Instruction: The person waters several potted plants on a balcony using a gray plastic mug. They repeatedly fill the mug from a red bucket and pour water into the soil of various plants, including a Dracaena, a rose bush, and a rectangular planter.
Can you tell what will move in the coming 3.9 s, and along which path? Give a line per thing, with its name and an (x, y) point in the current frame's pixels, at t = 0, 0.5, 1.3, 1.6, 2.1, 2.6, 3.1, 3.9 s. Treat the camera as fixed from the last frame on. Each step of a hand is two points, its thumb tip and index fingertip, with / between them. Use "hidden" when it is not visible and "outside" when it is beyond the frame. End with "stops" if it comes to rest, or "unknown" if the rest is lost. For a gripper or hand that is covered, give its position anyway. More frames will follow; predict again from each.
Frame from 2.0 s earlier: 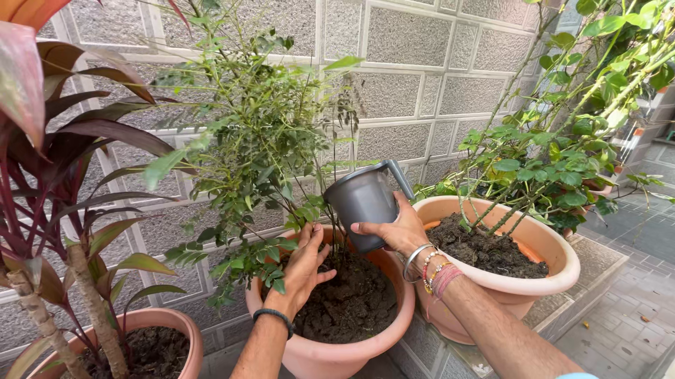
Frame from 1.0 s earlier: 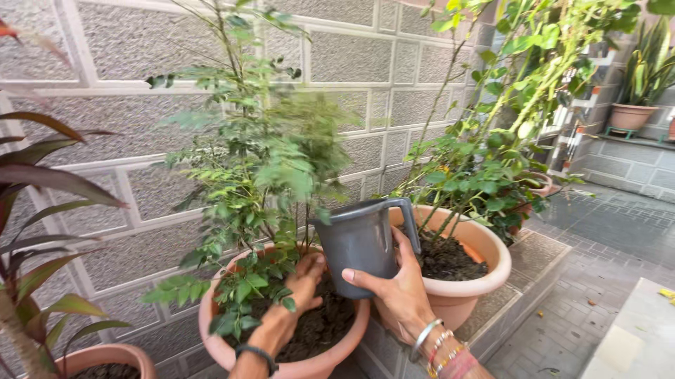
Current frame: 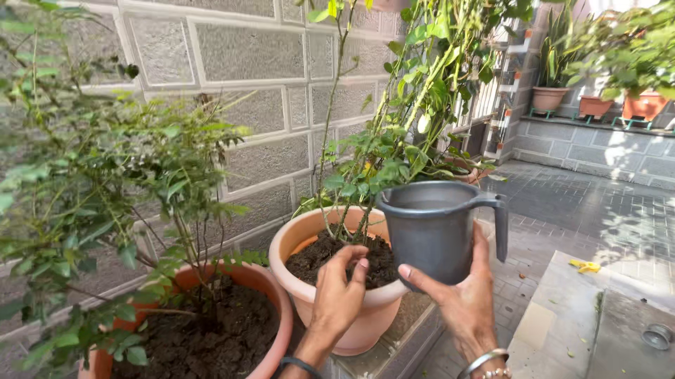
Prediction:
gray plastic mug: (430, 232) (442, 231) (422, 204) (421, 208) (422, 208) (423, 215) (419, 238) (293, 244)
left hand: (362, 258)/(363, 248) (317, 233)/(309, 225) (324, 234)/(307, 225) (323, 233)/(309, 225) (322, 235)/(307, 227) (322, 237)/(307, 228) (341, 250)/(333, 243) (319, 278)/(244, 211)
right hand: (403, 272)/(463, 218) (421, 261)/(472, 214) (417, 234)/(446, 183) (414, 240)/(442, 186) (415, 241)/(437, 187) (422, 250)/(450, 191) (403, 268)/(455, 221) (328, 316)/(337, 273)

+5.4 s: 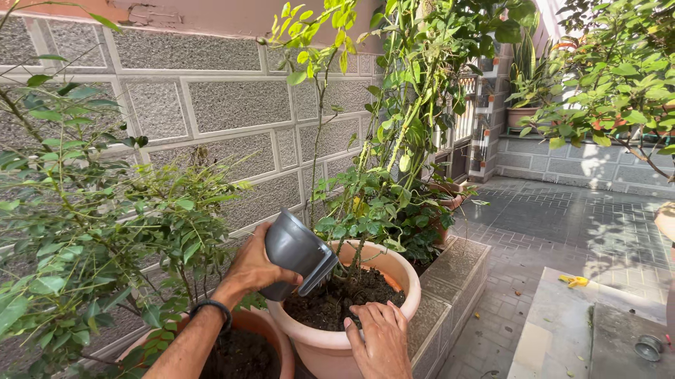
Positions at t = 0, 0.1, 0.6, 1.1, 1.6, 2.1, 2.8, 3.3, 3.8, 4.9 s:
gray plastic mug: (295, 254) (292, 248) (297, 236) (306, 233) (301, 234) (298, 235) (301, 229) (303, 228) (282, 255) (307, 259)
left hand: (297, 281)/(276, 225) (296, 274)/(274, 218) (303, 262)/(278, 212) (312, 257)/(285, 210) (306, 256)/(279, 210) (304, 260)/(278, 212) (304, 254)/(279, 205) (307, 252)/(283, 207) (292, 279)/(268, 229) (309, 285)/(285, 231)

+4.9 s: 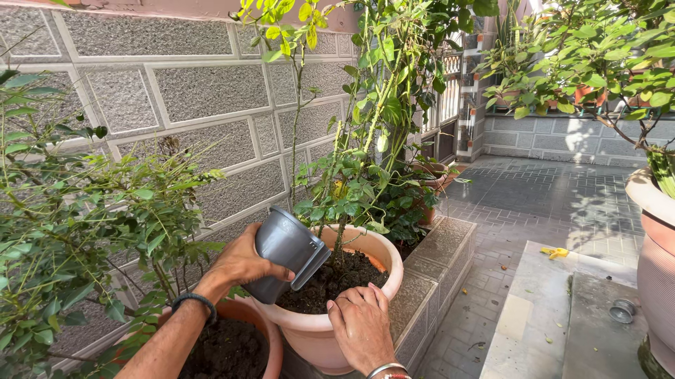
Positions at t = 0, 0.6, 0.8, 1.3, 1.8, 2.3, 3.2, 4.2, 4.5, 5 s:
gray plastic mug: (285, 253) (283, 255) (273, 253) (251, 256) (254, 255) (264, 253) (278, 250) (225, 330) (141, 376) outside
left hand: (287, 280)/(261, 225) (285, 283)/(262, 229) (281, 279)/(254, 228) (257, 281)/(228, 230) (258, 281)/(231, 230) (268, 280)/(245, 227) (277, 280)/(262, 222) (247, 369)/(181, 298) outside/(83, 357) outside
right hand: (331, 303)/(335, 309) (330, 302)/(334, 309) (329, 303)/(332, 309) (329, 304)/(336, 315) (328, 304)/(334, 314) (328, 303)/(334, 313) (328, 304)/(334, 314) (295, 305)/(273, 312) (219, 343)/(201, 339) outside

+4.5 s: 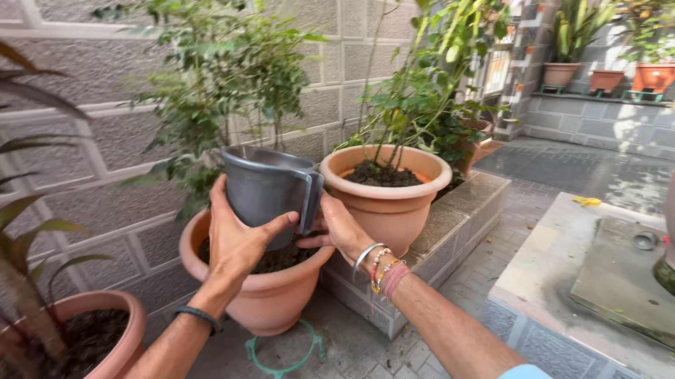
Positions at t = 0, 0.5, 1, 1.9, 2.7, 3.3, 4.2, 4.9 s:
gray plastic mug: (266, 194) (142, 269) (93, 280) (141, 277) (136, 278) (129, 281) stops
left hand: (294, 219)/(225, 175) (163, 299)/(81, 248) (111, 283)/(13, 259) (66, 333)/(35, 334) (89, 333)/(68, 329) (89, 334)/(66, 328) (104, 336)/(69, 326) (76, 350)/(68, 315)
right hand: (318, 187)/(297, 192) (216, 241)/(209, 263) (100, 234)/(131, 265) (135, 280)/(159, 254) (125, 286)/(147, 255) (118, 296)/(138, 262) (120, 289)/(144, 253) (125, 294)/(149, 260)

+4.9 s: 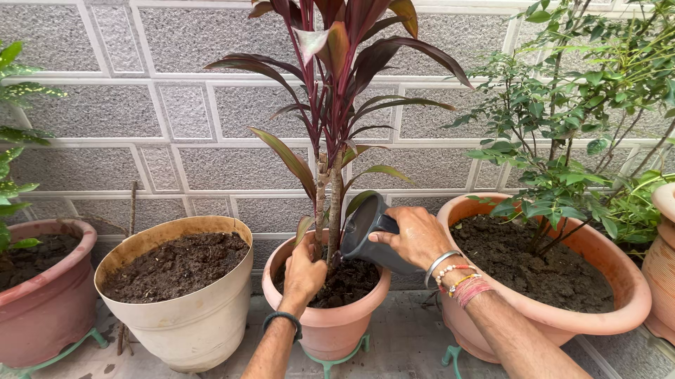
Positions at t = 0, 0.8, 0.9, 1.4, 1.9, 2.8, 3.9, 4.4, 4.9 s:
gray plastic mug: (373, 231) (374, 230) (376, 230) (372, 221) (371, 222) (390, 221) (260, 264) (238, 251) (247, 246)
left hand: (319, 264)/(320, 235) (326, 264)/(316, 228) (327, 263)/(313, 228) (335, 260)/(316, 230) (331, 262)/(306, 231) (326, 266)/(307, 232) (273, 288)/(228, 225) (257, 286)/(187, 226) (260, 285)/(212, 221)
right hand: (369, 240)/(389, 219) (374, 237)/(392, 229) (375, 237)/(392, 225) (370, 234)/(386, 216) (366, 241)/(380, 222) (381, 234)/(399, 218) (286, 241)/(288, 253) (264, 256)/(266, 264) (339, 250)/(331, 261)

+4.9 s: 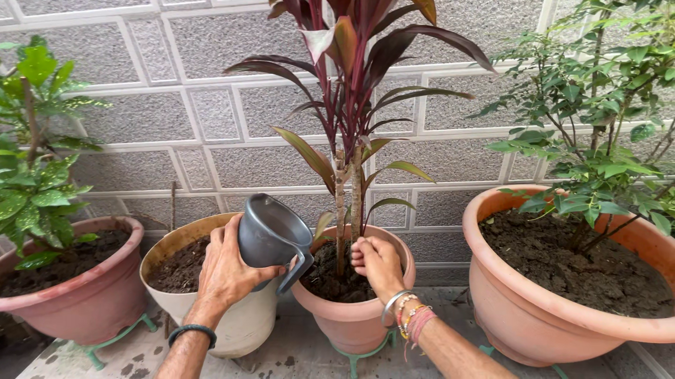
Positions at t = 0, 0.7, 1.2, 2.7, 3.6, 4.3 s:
gray plastic mug: (271, 237) (291, 217) (293, 218) (282, 222) (287, 212) (269, 210)
left hand: (284, 273)/(239, 213) (296, 253)/(271, 193) (296, 255)/(278, 196) (282, 263)/(283, 191) (286, 245)/(293, 182) (282, 246)/(237, 183)
right hand: (362, 240)/(354, 252) (364, 250)/(361, 251) (368, 249)/(366, 251) (379, 242)/(378, 244) (351, 241)/(353, 241) (314, 217)/(308, 230)

